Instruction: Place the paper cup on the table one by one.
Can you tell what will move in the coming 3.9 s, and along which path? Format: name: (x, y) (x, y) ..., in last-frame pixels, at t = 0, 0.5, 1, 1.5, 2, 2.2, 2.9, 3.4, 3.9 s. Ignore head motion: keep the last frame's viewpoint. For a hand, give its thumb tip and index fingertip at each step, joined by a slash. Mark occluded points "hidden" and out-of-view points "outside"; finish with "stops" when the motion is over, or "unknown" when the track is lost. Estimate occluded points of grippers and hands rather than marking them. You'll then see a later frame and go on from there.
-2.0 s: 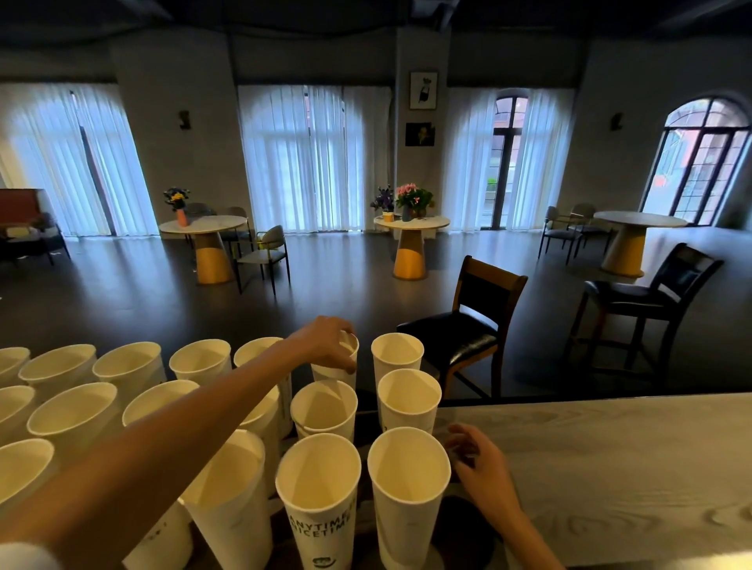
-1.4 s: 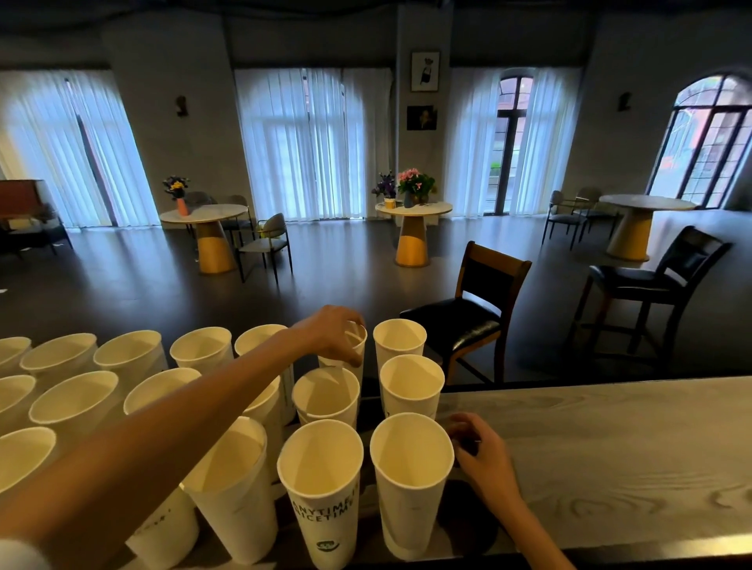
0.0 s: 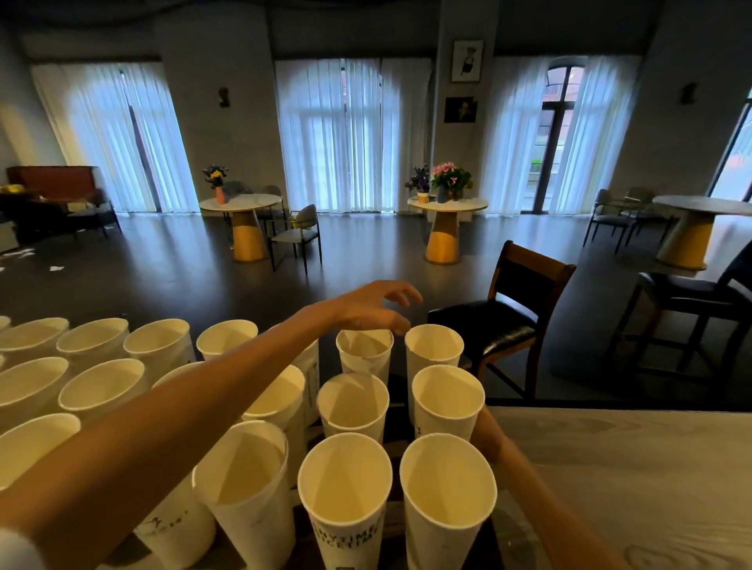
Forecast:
white paper cup: (353, 408) (353, 408) (353, 408) (357, 402) (363, 399) (363, 398) (366, 397) (359, 398) (359, 398)
left hand: (409, 328)/(419, 299) (407, 324)/(416, 294) (400, 307)/(403, 278) (323, 414)/(351, 401) (343, 425)/(353, 412) (340, 425)/(353, 409) (343, 422)/(355, 405) (303, 371)/(333, 337) (312, 522)/(295, 498)

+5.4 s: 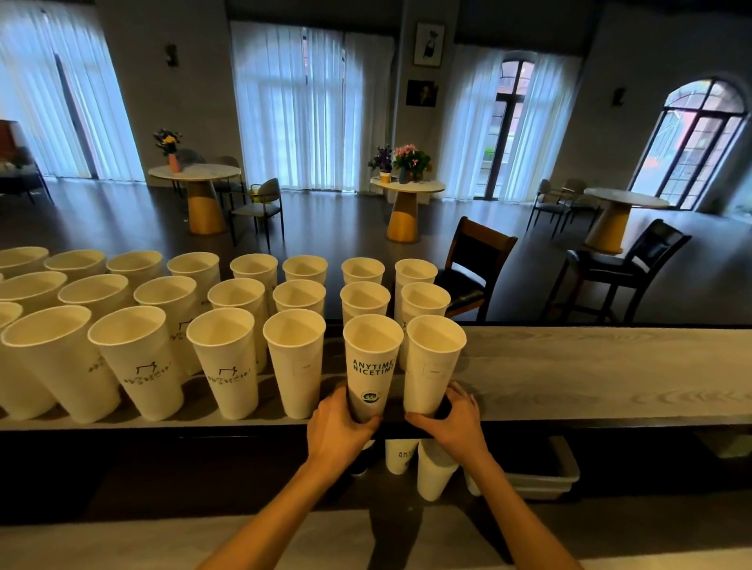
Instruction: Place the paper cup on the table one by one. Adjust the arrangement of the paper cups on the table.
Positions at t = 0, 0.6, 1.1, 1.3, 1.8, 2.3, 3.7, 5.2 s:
paper cup with cat logo: (141, 362) (141, 362) (141, 362) (141, 362) (141, 362) (141, 362) (141, 362) (169, 365)
left hand: (383, 418)/(359, 387) (336, 455)/(324, 406) (222, 445)/(208, 416) (230, 428)/(200, 391) (245, 413)/(222, 381) (244, 420)/(224, 391) (219, 441)/(205, 402) (98, 419)/(82, 390)
right hand: (404, 414)/(426, 387) (403, 443)/(444, 431) (272, 451)/(326, 422) (266, 429)/(335, 411) (265, 414)/(319, 396) (269, 415)/(315, 398) (272, 424)/(323, 415) (123, 420)/(186, 395)

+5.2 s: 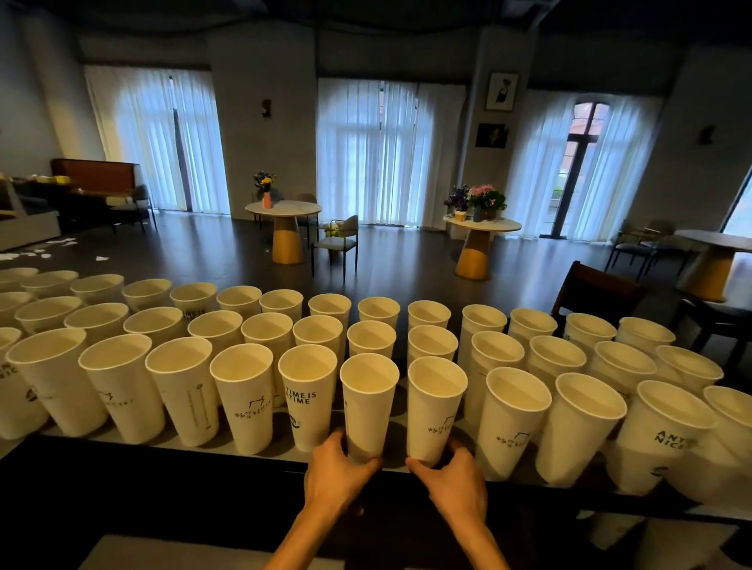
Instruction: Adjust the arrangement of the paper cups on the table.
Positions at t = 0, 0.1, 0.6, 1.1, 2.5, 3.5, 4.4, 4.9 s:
white paper cup: (371, 338) (371, 338) (371, 338) (371, 338) (385, 338) (391, 338) (392, 341) (381, 341)
left hand: (383, 460)/(352, 428) (382, 460)/(352, 428) (384, 469)/(350, 432) (353, 473)/(340, 460) (399, 341)/(393, 339) (408, 337)/(403, 338) (407, 333)/(390, 327) (346, 308)/(343, 307)
right hand: (404, 464)/(441, 442) (407, 466)/(443, 443) (406, 468)/(448, 446) (423, 482)/(456, 473) (443, 326)/(458, 333) (449, 328)/(462, 328) (450, 320)/(468, 328) (405, 320)/(417, 304)

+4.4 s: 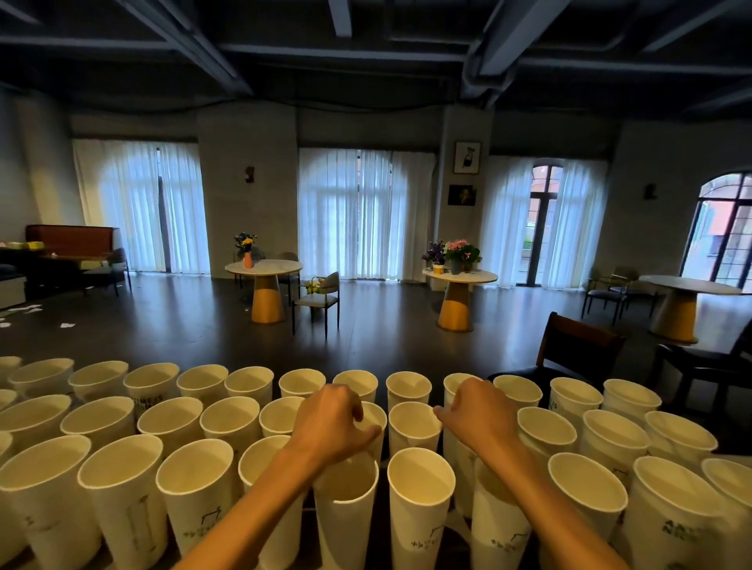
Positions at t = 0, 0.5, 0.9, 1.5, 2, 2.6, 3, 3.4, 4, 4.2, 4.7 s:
paper cup with ANYTIME print: (268, 472) (268, 472) (268, 472) (268, 472) (274, 499) (273, 507) (273, 511) (268, 502) stops
paper cup with cat logo: (200, 498) (200, 498) (200, 498) (200, 498) (211, 505) (213, 504) (211, 506) (195, 524) stops
white paper cup: (230, 420) (230, 420) (230, 420) (230, 420) (230, 420) (230, 420) (230, 420) (230, 420) (237, 417) (239, 416) (250, 418)
left hand: (385, 418)/(367, 410) (316, 398)/(312, 396) (209, 447)/(202, 427) outside/(173, 563) outside/(183, 520) outside/(190, 517) outside/(192, 525) outside/(152, 553) (237, 395)/(239, 391) (258, 399)/(253, 402) (259, 413)/(251, 416)
right hand: (431, 398)/(451, 406) (381, 407)/(393, 387) (297, 473)/(306, 437) outside/(296, 553) (231, 562)/(297, 533) (238, 568)/(294, 542) outside/(298, 534) outside/(281, 567) (287, 414)/(282, 394) (292, 424)/(284, 409) (292, 432)/(290, 429)

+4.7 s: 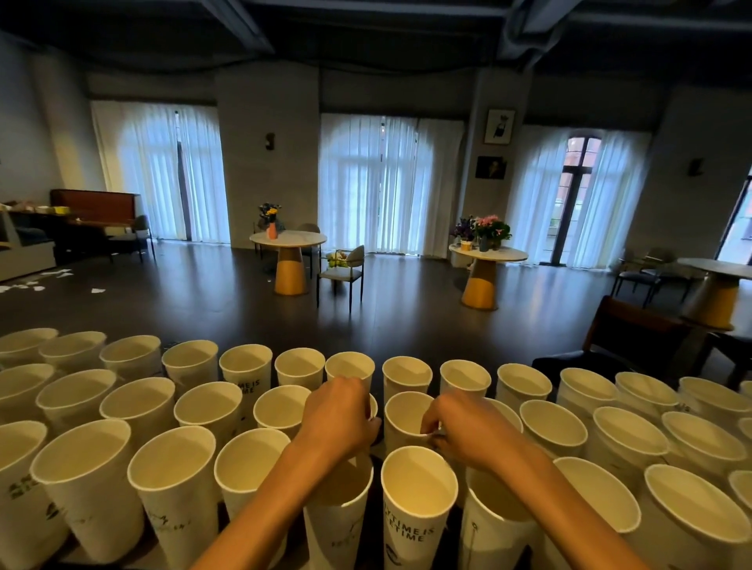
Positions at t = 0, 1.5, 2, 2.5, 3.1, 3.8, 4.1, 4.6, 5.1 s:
white paper cup: (365, 411) (348, 413) stops
white paper cup: (209, 408) (209, 408) (225, 404) (231, 402) (220, 401) stops
left hand: (384, 408)/(372, 410) (194, 409)/(188, 398) (235, 418)/(231, 382) (238, 416)/(233, 378) (220, 387)/(214, 354) (26, 475)/(8, 466) outside/(9, 569) (113, 556)/(95, 515) (116, 555)/(104, 513)
right hand: (423, 431)/(417, 426) (221, 499)/(229, 437) (253, 426)/(265, 384) (242, 450)/(254, 404) (225, 464)/(230, 419) outside outside/(212, 547) (149, 568)/(214, 520) (152, 568)/(218, 514)

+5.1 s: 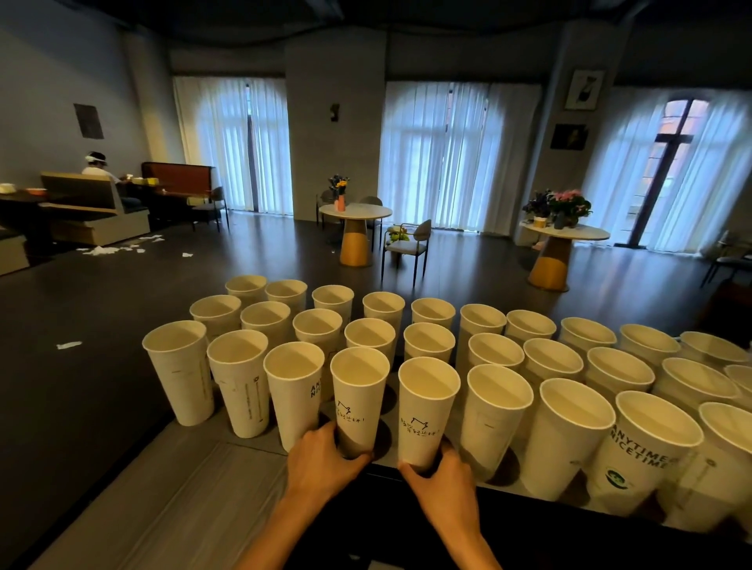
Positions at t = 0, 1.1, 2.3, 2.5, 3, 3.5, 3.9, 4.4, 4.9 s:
left hand: (376, 450)/(347, 420) (315, 451)/(287, 427) (209, 424)/(164, 408) (210, 427)/(164, 400) (210, 421)/(176, 395) (209, 420)/(176, 397) (209, 422)/(177, 396) (190, 442)/(149, 407) (161, 283)/(157, 272)
right hand: (399, 465)/(433, 433) (326, 503)/(340, 505) (218, 455)/(270, 417) (223, 445)/(271, 410) (230, 432)/(267, 408) (228, 430)/(255, 419) (231, 437)/(259, 415) (211, 501)/(253, 449) (279, 272)/(281, 265)

